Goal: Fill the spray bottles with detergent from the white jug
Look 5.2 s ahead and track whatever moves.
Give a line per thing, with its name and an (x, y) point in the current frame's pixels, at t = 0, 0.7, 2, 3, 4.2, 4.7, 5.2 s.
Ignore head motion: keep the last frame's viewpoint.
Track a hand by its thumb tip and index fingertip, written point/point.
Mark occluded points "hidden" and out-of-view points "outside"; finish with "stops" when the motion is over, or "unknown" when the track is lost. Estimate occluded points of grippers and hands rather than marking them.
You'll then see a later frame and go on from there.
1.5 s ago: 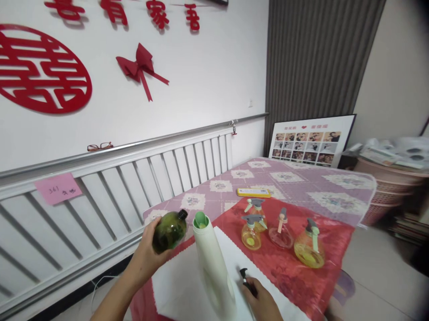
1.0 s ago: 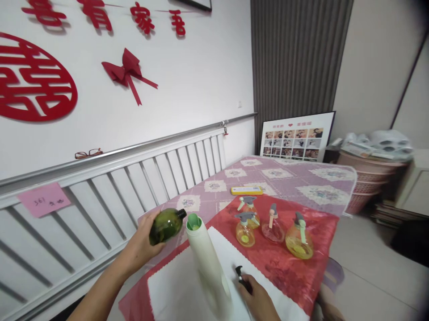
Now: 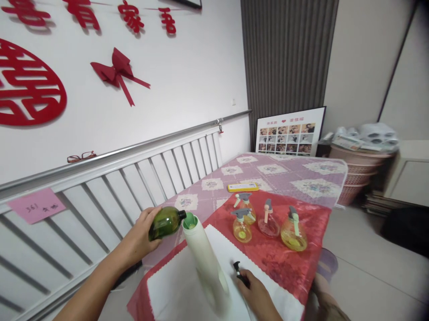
left hand: (158, 236)/(163, 207) (157, 233)/(164, 205) (155, 231)/(167, 203) (154, 227)/(169, 201) stops

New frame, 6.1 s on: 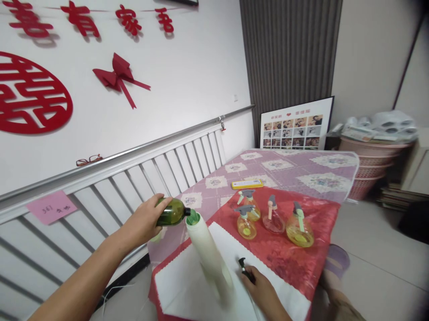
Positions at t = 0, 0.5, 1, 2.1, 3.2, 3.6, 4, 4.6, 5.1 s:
dark green bottle: (170, 212) (171, 211) (171, 210) (171, 207) (173, 204) (175, 204) (178, 202) (183, 200) (180, 197)
left hand: (156, 223)/(172, 198) (157, 221)/(173, 197) (157, 219)/(175, 197) (154, 216)/(174, 195) (154, 210)/(179, 195) (154, 207)/(182, 196) (165, 204)/(188, 195) (175, 207)/(192, 200) (171, 203)/(190, 198)

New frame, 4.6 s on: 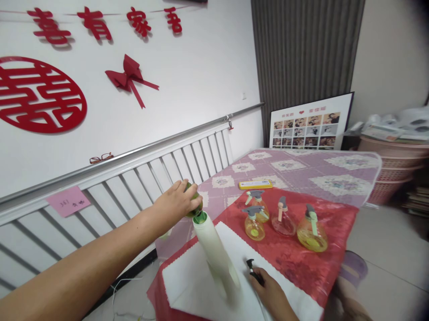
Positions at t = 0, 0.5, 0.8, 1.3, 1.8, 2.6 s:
dark green bottle: (191, 199) (188, 196) (185, 199) (176, 216) (207, 318) outside
black pump head with tube: (255, 272) (255, 272) (254, 271) (255, 271) (245, 272) (220, 275)
left hand: (183, 205)/(201, 200) (180, 202)/(198, 197) (173, 207)/(193, 196) (170, 230)/(171, 203) outside/(200, 288) outside/(206, 304)

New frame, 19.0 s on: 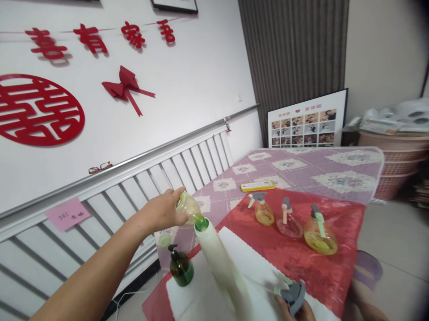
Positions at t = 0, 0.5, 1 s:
round yellow spray bottle: (188, 208) (176, 211) (186, 298)
left hand: (187, 216)/(185, 187) (176, 217)/(167, 193) (177, 319)/(181, 280)

